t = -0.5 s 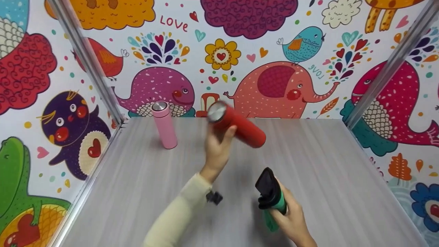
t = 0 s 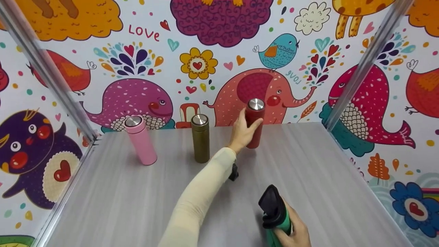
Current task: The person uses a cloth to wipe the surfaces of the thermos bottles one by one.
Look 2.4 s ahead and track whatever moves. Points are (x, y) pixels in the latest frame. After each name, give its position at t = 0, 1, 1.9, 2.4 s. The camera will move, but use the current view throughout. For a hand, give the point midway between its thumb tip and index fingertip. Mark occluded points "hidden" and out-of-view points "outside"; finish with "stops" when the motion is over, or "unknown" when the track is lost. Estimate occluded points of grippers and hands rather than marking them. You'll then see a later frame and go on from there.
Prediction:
red thermos bottle: (254, 124) (255, 133) stops
green and black cloth: (276, 214) (277, 216) (263, 202) (250, 187)
left hand: (253, 116) (252, 127) (183, 221) (189, 222)
right hand: (275, 213) (277, 214) (262, 199) (245, 189)

